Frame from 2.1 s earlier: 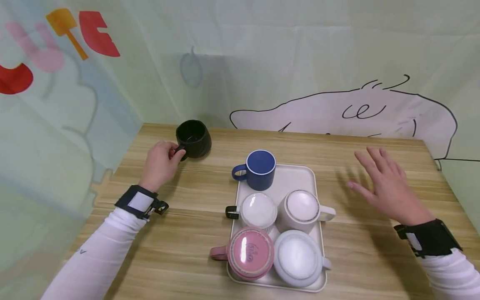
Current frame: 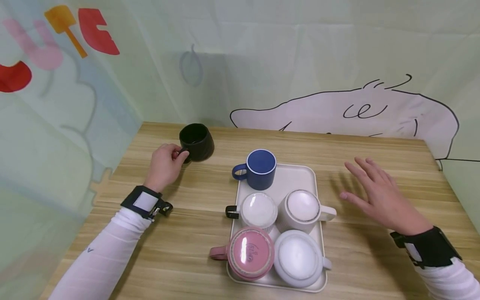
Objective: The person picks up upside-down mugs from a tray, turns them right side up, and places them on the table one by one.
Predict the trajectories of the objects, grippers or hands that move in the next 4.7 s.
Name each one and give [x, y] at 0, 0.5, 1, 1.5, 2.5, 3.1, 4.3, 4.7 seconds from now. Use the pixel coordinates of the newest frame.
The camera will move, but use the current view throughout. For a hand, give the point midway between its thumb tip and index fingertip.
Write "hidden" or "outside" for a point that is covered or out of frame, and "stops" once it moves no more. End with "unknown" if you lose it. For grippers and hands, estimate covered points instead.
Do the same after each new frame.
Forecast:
tall ribbed white mug: [299, 211] [299, 211] [299, 211] [299, 211] [299, 211] [301, 210] [309, 155] [313, 131]
left hand: [177, 153] [175, 150] [182, 150] [206, 164] [211, 187] [213, 186] [231, 170] [248, 163]
right hand: [333, 179] [329, 183] [326, 186] [318, 195] [310, 214] [314, 210] [323, 168] [312, 154]

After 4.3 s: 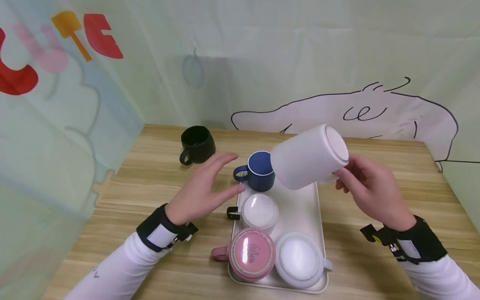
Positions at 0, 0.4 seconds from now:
tall ribbed white mug: [309, 157] [313, 133]
left hand: [232, 171] [249, 164]
right hand: [323, 169] [313, 155]

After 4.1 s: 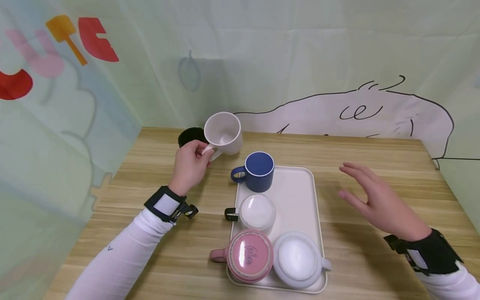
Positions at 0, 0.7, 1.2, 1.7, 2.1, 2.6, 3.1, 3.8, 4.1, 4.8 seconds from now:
left hand: [203, 150] [204, 152] [205, 152] [205, 151] [204, 151] [203, 149] [200, 151] [202, 166] [203, 177] [204, 193]
right hand: [329, 181] [335, 188] [334, 192] [333, 195] [333, 196] [332, 199] [331, 202] [325, 217] [321, 229] [311, 254]

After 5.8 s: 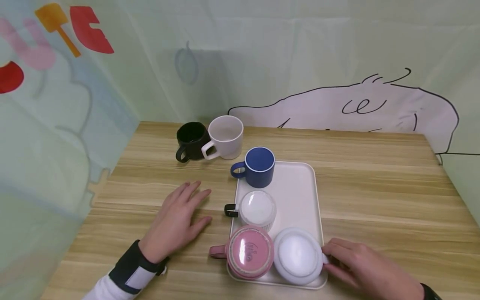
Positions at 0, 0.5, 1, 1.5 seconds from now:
smooth white mug: [299, 255] [303, 247] [315, 215] [312, 176]
left hand: [203, 204] [203, 200] [211, 191] [224, 180]
right hand: [310, 264] [315, 253] [329, 227] [325, 193]

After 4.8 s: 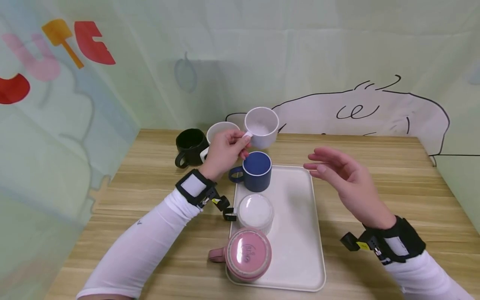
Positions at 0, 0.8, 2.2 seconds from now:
smooth white mug: [262, 127] [262, 136] [266, 143]
right hand: [306, 160] [322, 170] [319, 173]

